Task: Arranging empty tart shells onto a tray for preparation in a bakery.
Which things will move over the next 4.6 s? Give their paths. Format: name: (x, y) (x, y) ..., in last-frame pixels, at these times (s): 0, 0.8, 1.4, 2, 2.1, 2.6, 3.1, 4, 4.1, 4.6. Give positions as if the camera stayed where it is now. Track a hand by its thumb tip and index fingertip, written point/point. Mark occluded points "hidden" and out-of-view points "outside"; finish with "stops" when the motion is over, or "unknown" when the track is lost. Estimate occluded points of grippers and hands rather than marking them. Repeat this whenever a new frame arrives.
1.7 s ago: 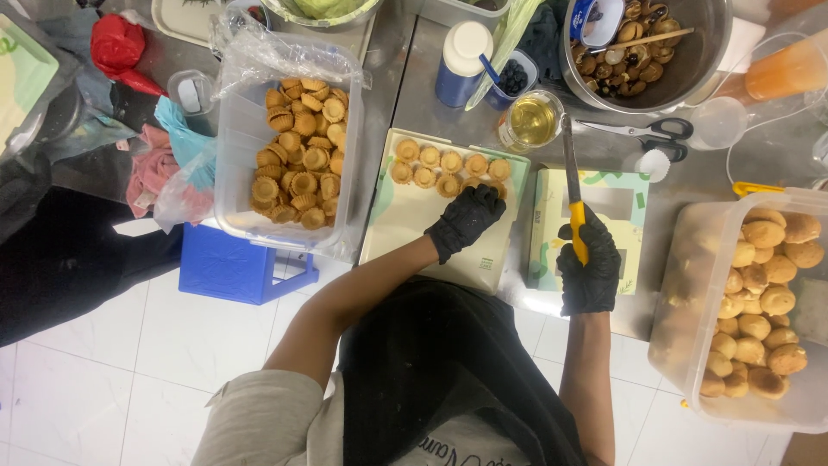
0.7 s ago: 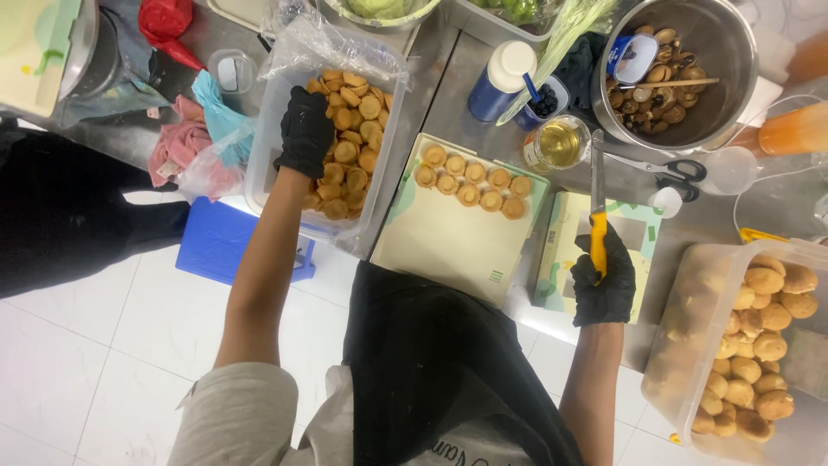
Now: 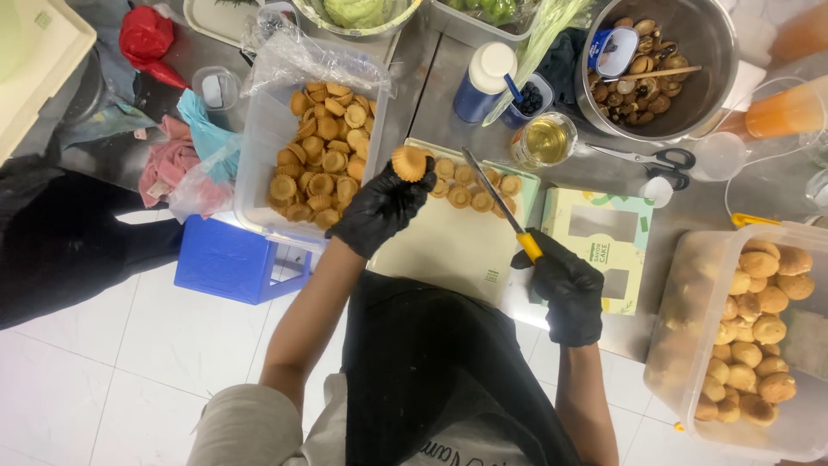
yellow-handled metal spatula: (505, 208) (491, 205) (532, 236) (557, 216) (561, 215) (570, 195) (539, 159) (521, 199) (520, 198) (538, 213)
small golden tart shell: (409, 163) (454, 167) (440, 188) (407, 201) stops
small golden tart shell: hidden hidden hidden hidden hidden hidden (309, 117) (500, 149) (492, 153) (471, 204)
left hand: (399, 168)/(426, 162) (446, 183)/(448, 169) (441, 206)/(436, 190) (407, 212)/(407, 203) (408, 213)/(409, 202) (311, 123)/(294, 99) (323, 106)/(313, 97) (488, 159)/(492, 158) (485, 165)/(488, 159) (469, 223)/(472, 206)
right hand: (543, 265)/(536, 236) (519, 268)/(524, 241) (557, 285)/(557, 259) (574, 265)/(572, 239) (579, 261)/(574, 237) (587, 227)/(582, 212) (551, 169)/(541, 167) (530, 254)/(538, 226) (529, 254)/(539, 231) (548, 257)/(552, 235)

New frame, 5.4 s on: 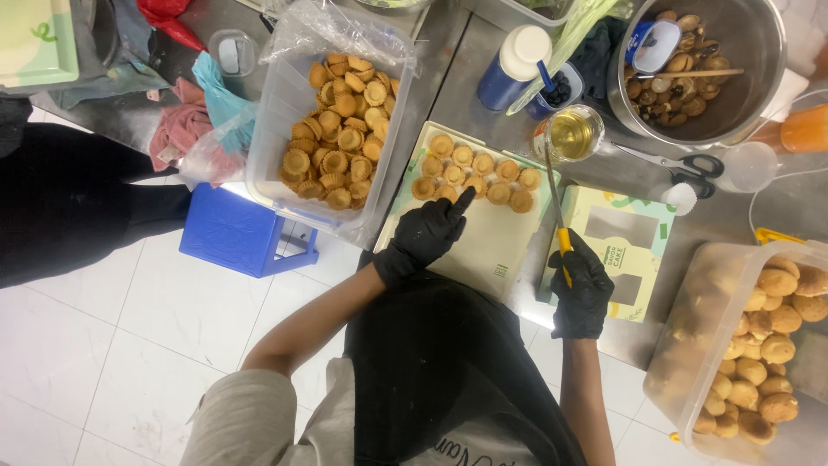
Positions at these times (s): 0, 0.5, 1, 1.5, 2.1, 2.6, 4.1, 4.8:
yellow-handled metal spatula: (560, 217) (590, 200) (569, 162) (577, 193) (538, 207) (577, 223) (570, 162) (571, 173)
small golden tart shell: hidden hidden (406, 120) (499, 147) (504, 156) (479, 209) (467, 207) (467, 207)
left hand: (461, 221)/(470, 187) (331, 118)/(330, 118) (398, 118)/(411, 85) (481, 160)/(489, 157) (490, 170)/(497, 164) (467, 228)/(477, 214) (331, 119)/(322, 115) (457, 167)/(458, 158)
right hand: (568, 257)/(569, 237) (596, 235)/(596, 218) (579, 176)/(571, 169) (595, 229)/(581, 209) (552, 265)/(558, 242) (585, 267)/(592, 243) (585, 179)/(575, 174) (592, 203)/(576, 191)

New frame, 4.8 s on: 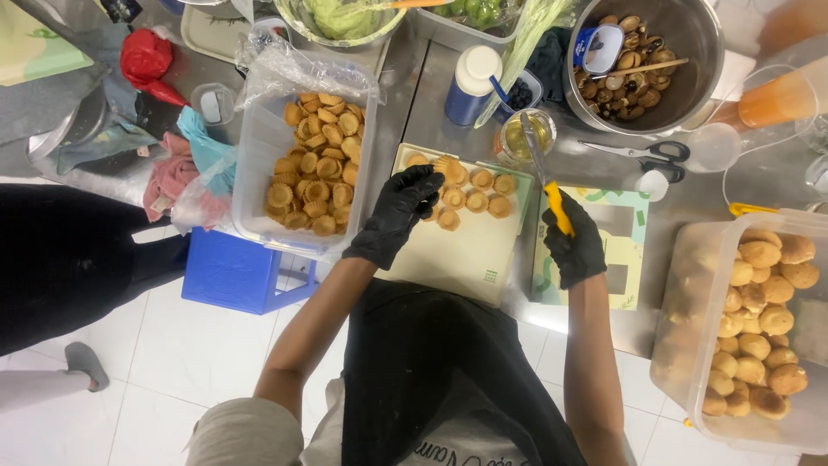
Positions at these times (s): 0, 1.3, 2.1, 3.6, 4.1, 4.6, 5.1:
yellow-handled metal spatula: (545, 175) (567, 217) (571, 219) (535, 168) (556, 204) (535, 218) (586, 214)
small golden tart shell: (446, 170) (484, 230) (474, 224) stops
small golden tart shell: hidden hidden hidden (403, 168) (492, 164) (505, 168) (522, 218)
left hand: (435, 181)/(435, 173) (476, 244)/(481, 234) (390, 155)/(385, 136) (400, 167)/(396, 149) (474, 163)/(484, 171) (494, 177)/(500, 176) (509, 234)/(518, 215)
right hand: (568, 201)/(553, 191) (575, 265)/(584, 244) (578, 262)/(583, 242) (548, 175)/(536, 171) (574, 242)/(567, 223) (544, 274)/(557, 251) (592, 258)/(597, 237)

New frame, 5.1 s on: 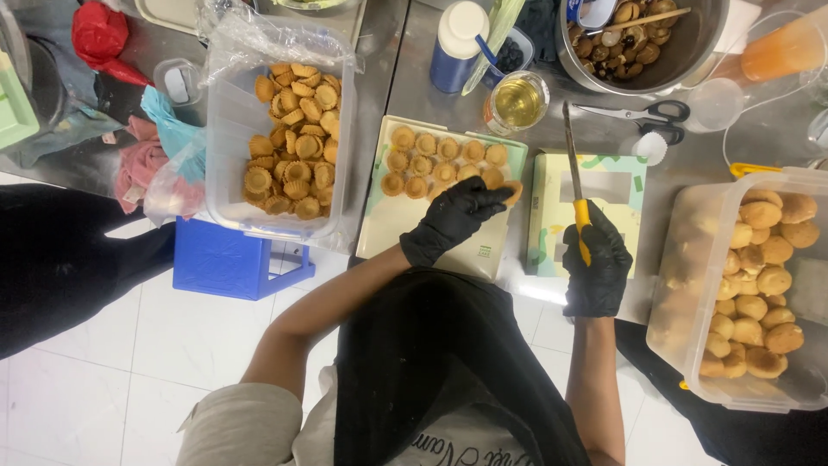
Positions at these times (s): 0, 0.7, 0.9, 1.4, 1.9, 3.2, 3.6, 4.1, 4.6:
yellow-handled metal spatula: (577, 185) (554, 195) (558, 185) (528, 140) (525, 145) (540, 209) (528, 205) (543, 203) (541, 197)
small golden tart shell: (511, 193) (493, 207) (484, 209) stops
small golden tart shell: hidden hidden hidden hidden (333, 82) (428, 220) (392, 212) stops
left hand: (499, 210)/(507, 190) (487, 224)/(492, 210) (450, 160)/(451, 134) (304, 102)/(288, 100) (322, 101)/(325, 90) (414, 233)/(426, 220) (389, 232)/(392, 217) (405, 216)/(403, 195) (303, 128)/(299, 127)
right hand: (585, 230)/(589, 208) (573, 229)/(568, 213) (581, 216)/(569, 202) (542, 160)/(532, 149) (544, 169)/(532, 158) (556, 255)/(555, 229) (546, 252)/(542, 224) (563, 245)/(556, 222) (560, 234)/(550, 211)

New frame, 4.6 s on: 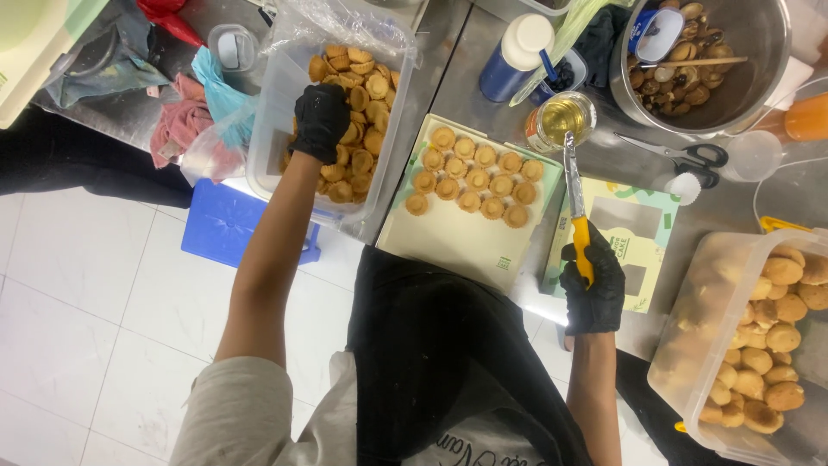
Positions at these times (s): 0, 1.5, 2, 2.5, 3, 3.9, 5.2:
yellow-handled metal spatula: (577, 207) (560, 200) (582, 206) (578, 204) (582, 207) (573, 143) (540, 214)
small golden tart shell: hidden (535, 137) (533, 184) (441, 205) stops
left hand: (342, 103)/(338, 101) (526, 148)/(528, 120) (515, 200)/(521, 173) (434, 229)/(445, 217) (427, 186)/(433, 167) (347, 76)/(338, 80) (500, 169)/(506, 162)
right hand: (592, 247)/(582, 223) (559, 262)/(573, 225) (575, 252)/(588, 226) (589, 249)/(587, 225) (592, 249)/(583, 224) (584, 158)/(577, 146) (560, 275)/(558, 258)

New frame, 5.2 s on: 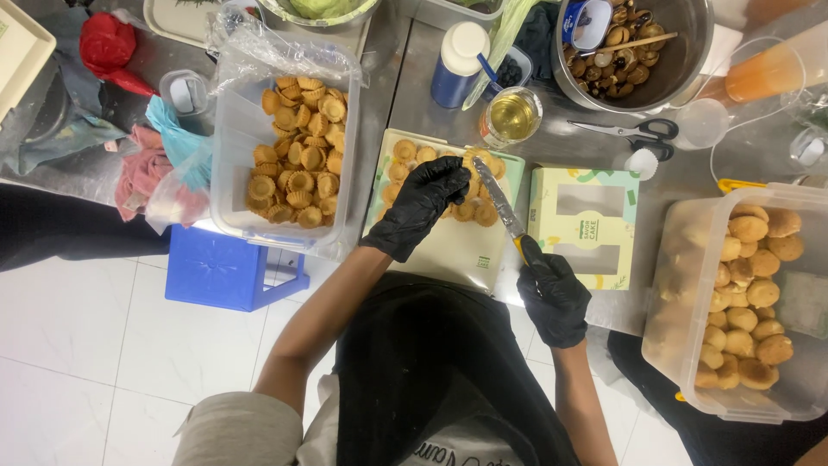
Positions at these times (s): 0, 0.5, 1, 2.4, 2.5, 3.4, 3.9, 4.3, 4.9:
yellow-handled metal spatula: (506, 214) (550, 214) (552, 219) (525, 138) (518, 136) (512, 205) (545, 207) (544, 212) (558, 213)
small golden tart shell: (475, 163) (484, 204) (443, 223) stops
small golden tart shell: hidden hidden hidden hidden hidden (481, 150) (502, 207) (465, 227) (464, 231)
left hand: (460, 176)/(465, 169) (472, 223)/(472, 211) (431, 237)/(434, 232) (311, 112)/(303, 114) (317, 112)/(307, 116) (461, 166)/(467, 154) (483, 215)/(486, 201) (453, 246)/(459, 238) (389, 142)/(388, 124)
right hand: (534, 271)/(529, 254) (558, 267)/(566, 236) (565, 266)/(561, 239) (535, 151)/(526, 145) (529, 145)/(518, 140) (523, 264)/(531, 238) (554, 259)/(563, 232) (556, 260)/(560, 232) (570, 257)/(568, 233)

